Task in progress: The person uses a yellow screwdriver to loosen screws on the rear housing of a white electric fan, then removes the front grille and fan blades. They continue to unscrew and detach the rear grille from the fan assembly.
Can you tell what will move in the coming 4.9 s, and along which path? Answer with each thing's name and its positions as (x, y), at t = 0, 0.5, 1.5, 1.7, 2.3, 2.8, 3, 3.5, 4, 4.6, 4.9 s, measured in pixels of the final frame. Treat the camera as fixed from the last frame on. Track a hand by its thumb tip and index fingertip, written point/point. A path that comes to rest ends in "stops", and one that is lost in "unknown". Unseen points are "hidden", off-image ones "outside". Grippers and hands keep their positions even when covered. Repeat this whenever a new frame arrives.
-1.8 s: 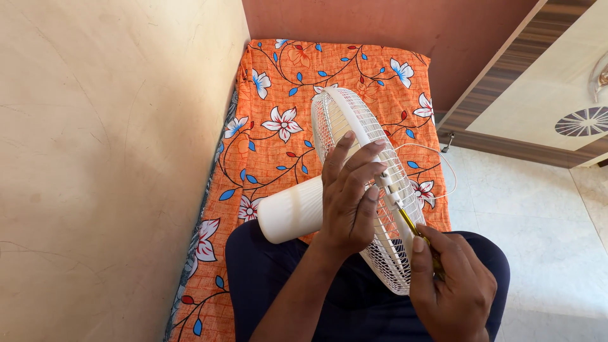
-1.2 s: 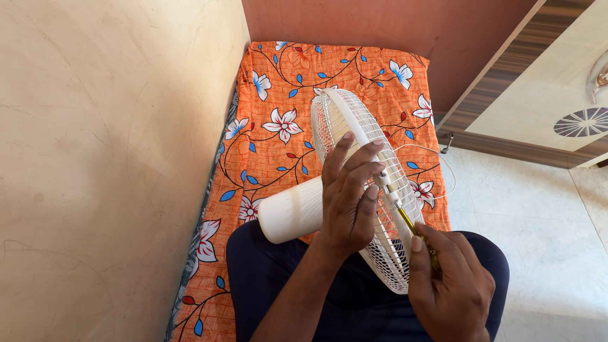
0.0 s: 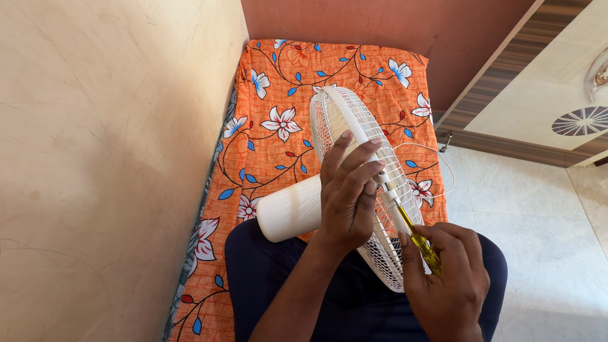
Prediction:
white electric table fan: (355, 188) (355, 188) (357, 188) (357, 189) (356, 189) (355, 189) (357, 189) (354, 186) (340, 181) (372, 185) (382, 185)
yellow screwdriver: (418, 237) (414, 237) (415, 234) (418, 239) (416, 239) (414, 242) (427, 252) (431, 270) (428, 235) (475, 249) (489, 252)
left hand: (373, 180)/(382, 167) (373, 180)/(381, 167) (372, 181)/(380, 170) (373, 180)/(380, 169) (371, 181)/(379, 170) (374, 184)/(380, 167) (381, 189)/(384, 166) (375, 174)/(368, 146) (338, 133)/(334, 112) (388, 166)/(387, 145) (382, 169)/(389, 153)
right hand: (404, 236)/(422, 228) (402, 240)/(416, 232) (422, 235)/(420, 229) (411, 237)/(422, 234) (407, 239)/(424, 236) (407, 246)/(421, 237) (423, 260)/(428, 243) (422, 277)/(438, 261) (388, 253)/(428, 220) (434, 260)/(472, 234) (497, 267)/(495, 238)

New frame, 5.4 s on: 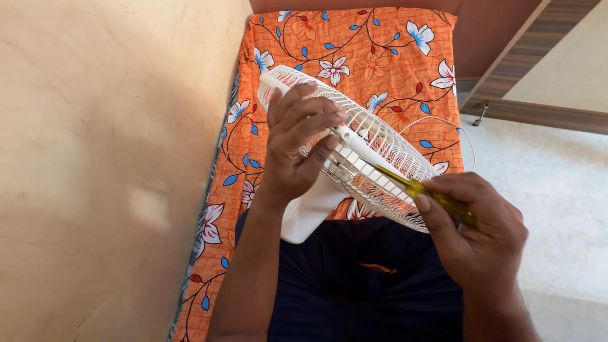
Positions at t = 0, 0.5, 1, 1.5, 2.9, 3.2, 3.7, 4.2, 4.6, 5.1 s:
white electric table fan: (340, 157) (331, 151) (320, 147) (322, 146) (337, 151) (331, 154) (301, 149) (302, 146) (302, 144) (327, 151)
yellow screwdriver: (420, 190) (394, 158) (367, 153) (360, 145) (411, 183) (408, 179) (327, 146) (322, 142) (318, 141) (380, 170)
left hand: (338, 136)/(341, 120) (324, 128)/(322, 116) (302, 122)/(298, 114) (304, 123)/(300, 115) (359, 150)/(360, 139) (322, 131)/(325, 122) (270, 114)/(272, 113) (272, 115)/(273, 113) (275, 117)/(276, 113) (334, 139)/(334, 131)
right hand: (423, 194)/(434, 184) (398, 169)/(403, 152) (376, 161)/(375, 144) (366, 153)/(366, 134) (415, 184)/(422, 176) (407, 188)/(419, 170) (333, 157)/(333, 135) (327, 155)/(329, 134) (325, 157)/(327, 133) (385, 175)/(387, 161)

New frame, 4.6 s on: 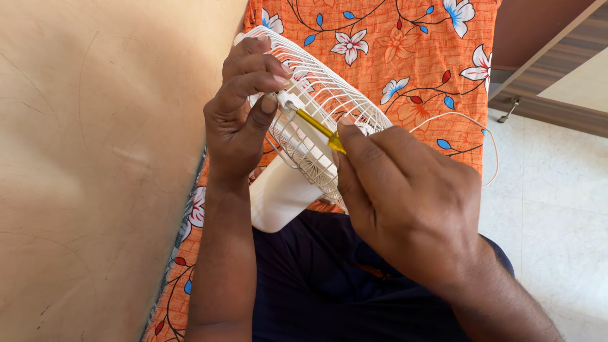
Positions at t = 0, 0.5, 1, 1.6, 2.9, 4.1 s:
white electric table fan: (313, 136) (342, 148) (351, 145) (332, 141) (337, 145) (334, 141)
yellow screwdriver: (335, 141) (407, 182) (426, 175) (419, 169) (438, 178) (431, 184)
left hand: (283, 101)/(284, 95) (353, 136)/(354, 127) (388, 158)/(391, 116) (399, 200)/(420, 162) (333, 123)/(342, 94) (344, 127)/(347, 98)
right hand: (342, 162)/(347, 133) (412, 190)/(419, 174) (434, 191)/(442, 192) (437, 188)/(440, 180) (449, 195)/(467, 188) (424, 181)/(446, 182)

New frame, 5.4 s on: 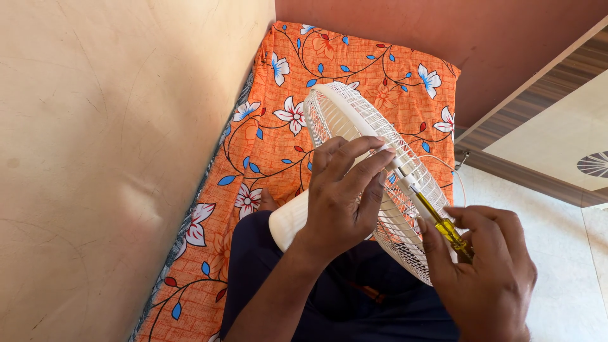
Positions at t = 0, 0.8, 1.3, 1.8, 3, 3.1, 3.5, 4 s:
white electric table fan: (369, 184) (369, 186) (367, 185) (367, 186) (373, 193) (373, 192) (376, 194) (377, 195)
yellow screwdriver: (445, 226) (445, 224) (447, 225) (446, 221) (454, 234) (452, 230) (482, 242) (468, 259)
left hand: (382, 174)/(389, 152) (381, 176)/(389, 155) (382, 175)/(390, 156) (381, 177)/(388, 157) (406, 171)/(415, 159) (408, 171)/(411, 159) (415, 170)/(409, 160) (418, 167)/(409, 162)
right hand: (431, 225)/(454, 215) (432, 221)/(446, 213) (436, 222)/(448, 213) (430, 212)/(439, 206) (449, 219)/(450, 214) (447, 222)/(452, 218) (447, 233)/(468, 225) (440, 254)/(465, 228)

